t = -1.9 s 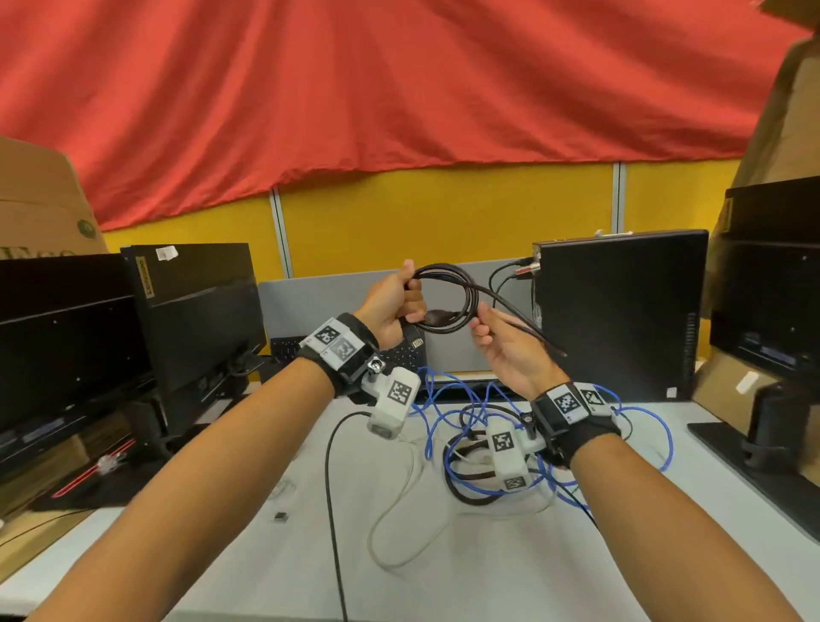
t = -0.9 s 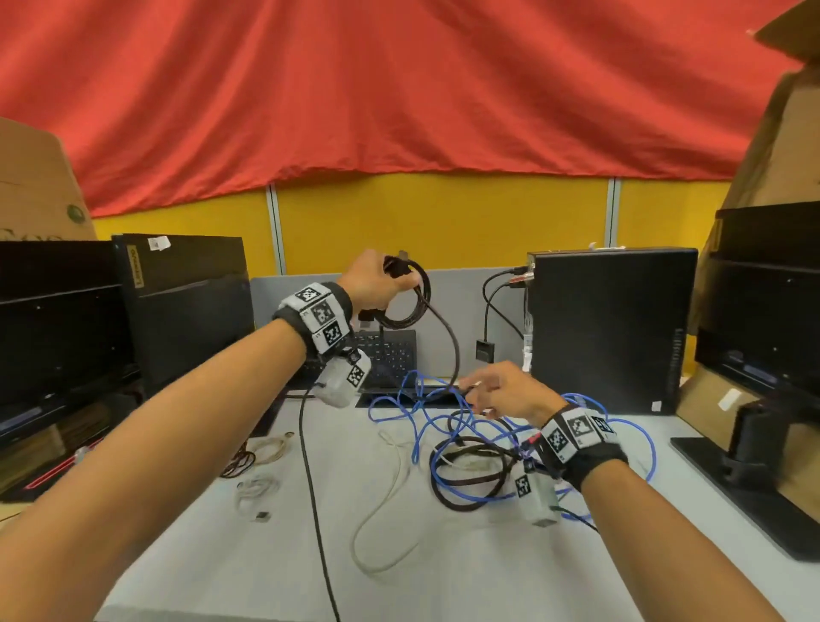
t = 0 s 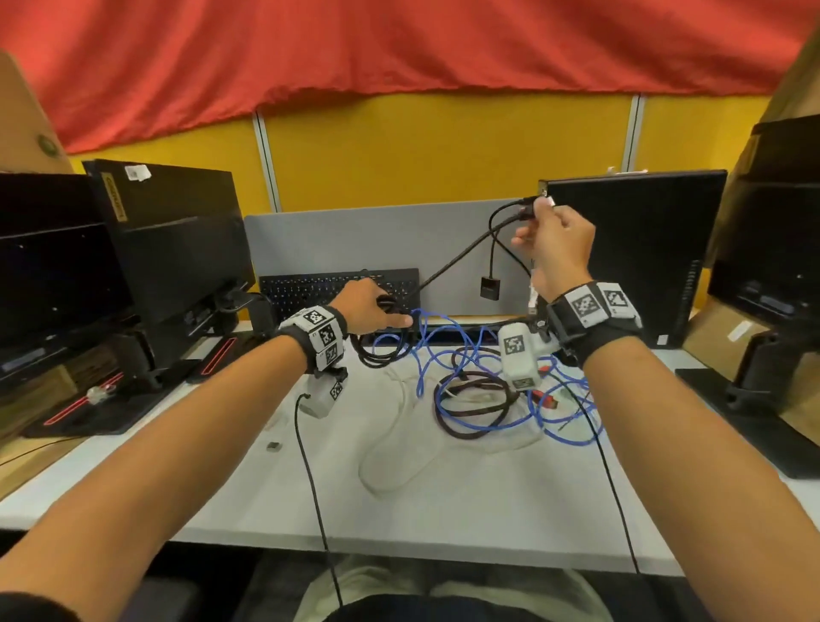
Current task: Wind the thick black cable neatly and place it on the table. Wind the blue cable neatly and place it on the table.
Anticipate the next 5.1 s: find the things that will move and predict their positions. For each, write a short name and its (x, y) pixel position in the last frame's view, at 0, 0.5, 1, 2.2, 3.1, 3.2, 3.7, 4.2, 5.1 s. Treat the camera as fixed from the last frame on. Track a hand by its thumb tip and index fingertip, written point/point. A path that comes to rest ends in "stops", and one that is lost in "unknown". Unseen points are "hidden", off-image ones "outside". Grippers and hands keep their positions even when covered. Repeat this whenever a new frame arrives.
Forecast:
thick black cable: (383, 344) (397, 341) (409, 330) (418, 296) (359, 256) (367, 255) (398, 250) (331, 305) (322, 327)
blue network cable: (480, 378) (480, 378) (480, 378) (480, 378) (480, 378) (480, 378) (480, 378) (480, 378) (458, 375)
left hand: (412, 319)/(382, 322) (433, 319)/(402, 327) (432, 306)/(404, 323) (400, 263)/(409, 286) (329, 254)/(336, 267) (335, 253)/(341, 274) (375, 261)/(385, 262) (315, 305)/(312, 314) (398, 329)/(396, 334)
right hand: (540, 203)/(528, 217) (467, 256)/(467, 278) (464, 258)/(476, 282) (422, 295)/(430, 278) (406, 291)/(409, 282) (402, 292)/(411, 286) (412, 272)/(411, 269) (394, 287)/(393, 283) (421, 285)/(423, 287)

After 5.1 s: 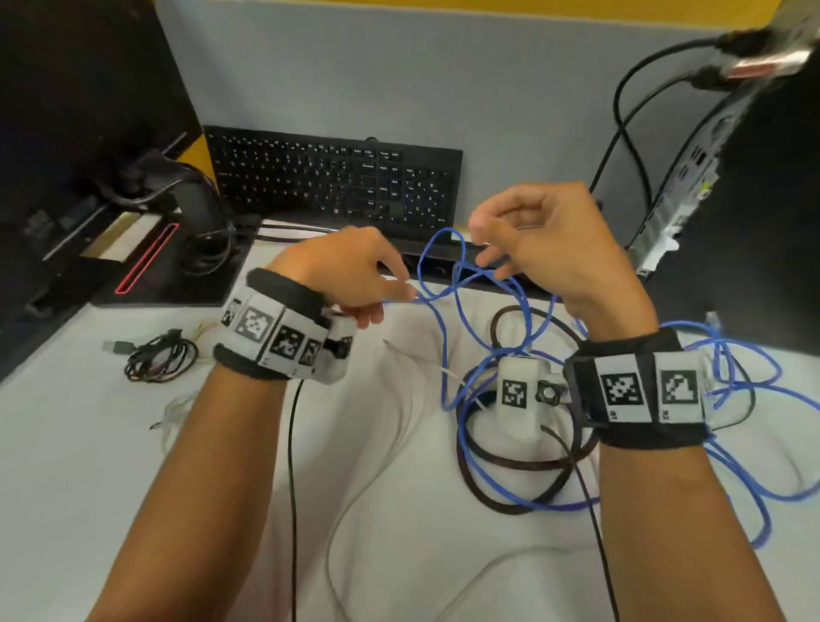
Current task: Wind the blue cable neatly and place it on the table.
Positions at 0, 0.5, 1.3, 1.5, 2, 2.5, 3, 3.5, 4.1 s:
thick black cable: (250, 252) (201, 318) stops
blue network cable: (493, 346) (486, 345) (491, 362) (508, 371) (522, 377) (567, 380) (594, 390) (531, 363) (480, 285)
left hand: (414, 288)/(409, 293) (435, 234)/(435, 237) (438, 274)/(439, 280) (468, 293)/(446, 307) (486, 294)/(475, 299) (632, 317)/(606, 313) (735, 215)/(710, 245) (566, 106)/(570, 125) (449, 161)/(470, 149)
right hand: (471, 221)/(473, 226) (462, 275)/(459, 285) (579, 207)/(577, 201) (585, 184)/(581, 192) (583, 271)/(569, 279) (729, 343)/(732, 347) (803, 241)/(801, 219) (785, 124)/(690, 173) (610, 104)/(575, 137)

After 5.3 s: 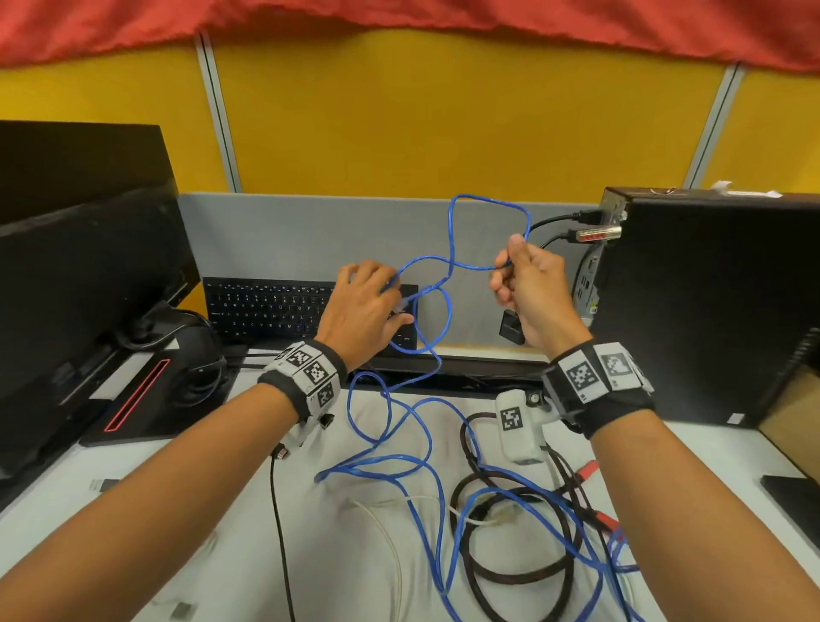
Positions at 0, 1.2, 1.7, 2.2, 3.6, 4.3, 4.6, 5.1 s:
blue network cable: (423, 378) (433, 395) (430, 384) (434, 402) (398, 337) (425, 372) (426, 378) (421, 405)
left hand: (408, 321)/(392, 308) (410, 257)/(414, 272) (369, 263)/(391, 272) (264, 253)/(281, 233) (342, 263)/(341, 254) (404, 321)/(407, 285) (391, 305)/(396, 303) (389, 321)/(390, 309)
right hand: (516, 236)/(497, 265) (419, 266)/(413, 235) (436, 241)/(441, 218) (463, 255)/(461, 272) (395, 300)/(378, 288) (397, 309)/(400, 287) (380, 302)/(385, 286) (399, 320)/(395, 329)

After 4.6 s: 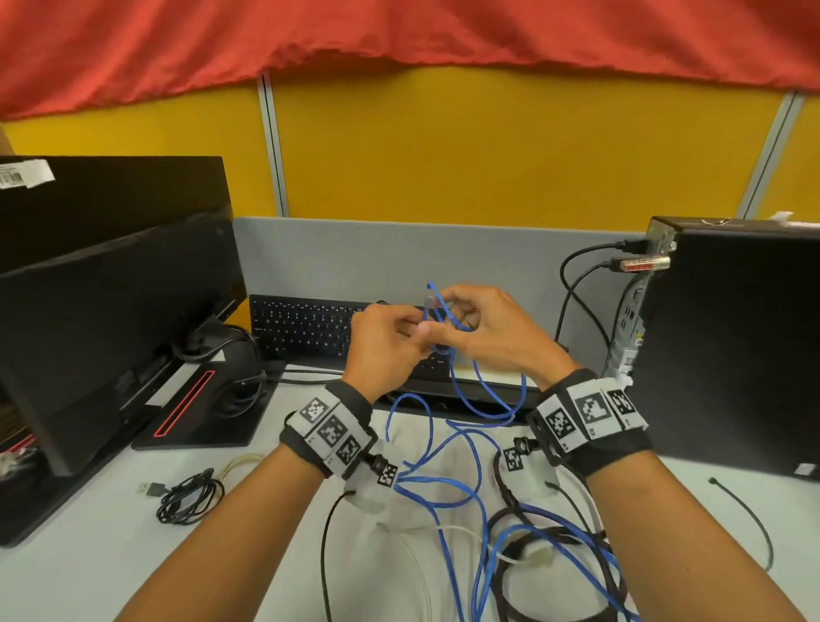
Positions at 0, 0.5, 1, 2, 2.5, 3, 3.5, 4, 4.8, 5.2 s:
blue network cable: (461, 404) (455, 432) (429, 346) (400, 305) (395, 303) (416, 345) (412, 344) (370, 312) (382, 335) (355, 303)
left hand: (429, 329)/(434, 327) (426, 344)/(427, 333) (395, 307)/(403, 333) (355, 271)/(358, 292) (342, 256)/(352, 270) (419, 296)/(412, 322) (392, 287)/(387, 320) (337, 265)/(337, 296) (352, 291)/(353, 318) (323, 266)/(330, 285)
right hand: (418, 327)/(424, 310) (436, 344)/(431, 353) (432, 332)/(437, 335) (431, 305)/(436, 281) (441, 344)/(459, 361) (411, 313)/(413, 324) (421, 301)/(451, 319) (400, 402)/(395, 393) (443, 298)/(446, 304) (407, 401)/(394, 372)

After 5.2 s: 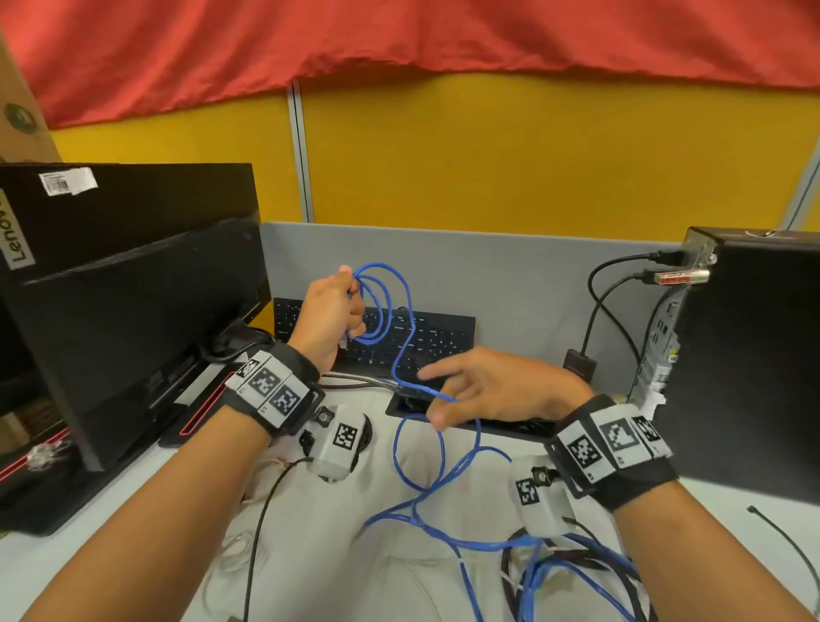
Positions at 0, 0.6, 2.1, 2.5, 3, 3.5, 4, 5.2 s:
blue network cable: (378, 310) (419, 372) (447, 360) (403, 341) (392, 338) (377, 337) (407, 345) (393, 343)
left hand: (347, 273)/(354, 292) (427, 335)/(403, 361) (420, 324)/(450, 342) (375, 303)/(375, 329) (363, 295)/(365, 331) (357, 292)/(360, 335) (397, 305)/(399, 345) (360, 301)/(363, 330)
right hand: (428, 412)/(416, 381) (504, 283)/(495, 293) (451, 309)/(481, 327) (452, 298)/(462, 313) (454, 289)/(468, 274) (461, 479)/(473, 462) (407, 512)/(405, 440) (543, 319)/(552, 329)

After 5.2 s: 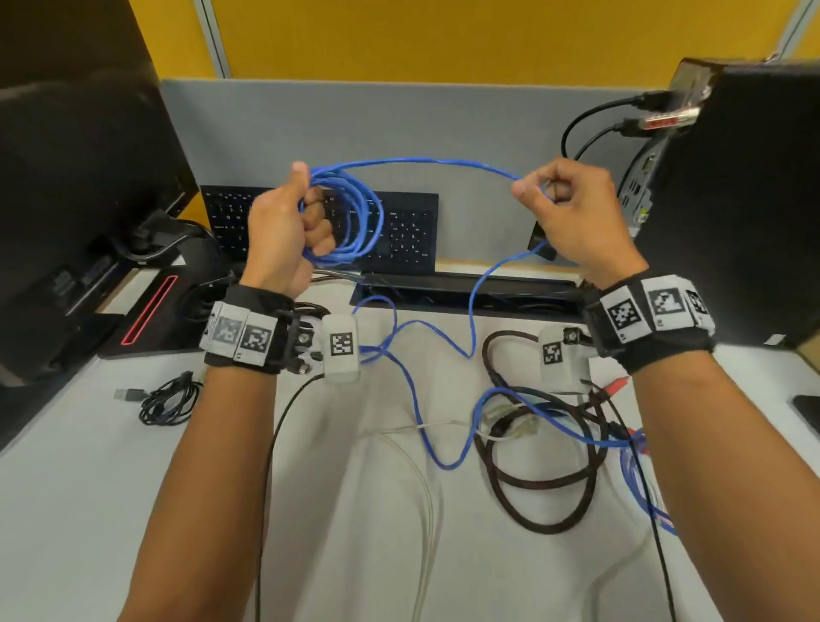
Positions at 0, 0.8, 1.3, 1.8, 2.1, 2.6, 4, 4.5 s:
blue network cable: (348, 218) (314, 228) (316, 229) (336, 183) (336, 15) (458, 5) (427, 104) (351, 93)
left hand: (302, 169)/(310, 203) (262, 200)/(276, 221) (265, 200)/(284, 212) (291, 138)/(299, 154) outside outside (461, 40)/(447, 90) (383, 24)/(354, 58)
right hand: (516, 179)/(525, 192) (475, 208)/(467, 171) (439, 184)/(480, 104) (436, 203)/(437, 186) outside (522, 3)/(493, 17) (447, 54)/(480, 54) (454, 171)/(467, 137)

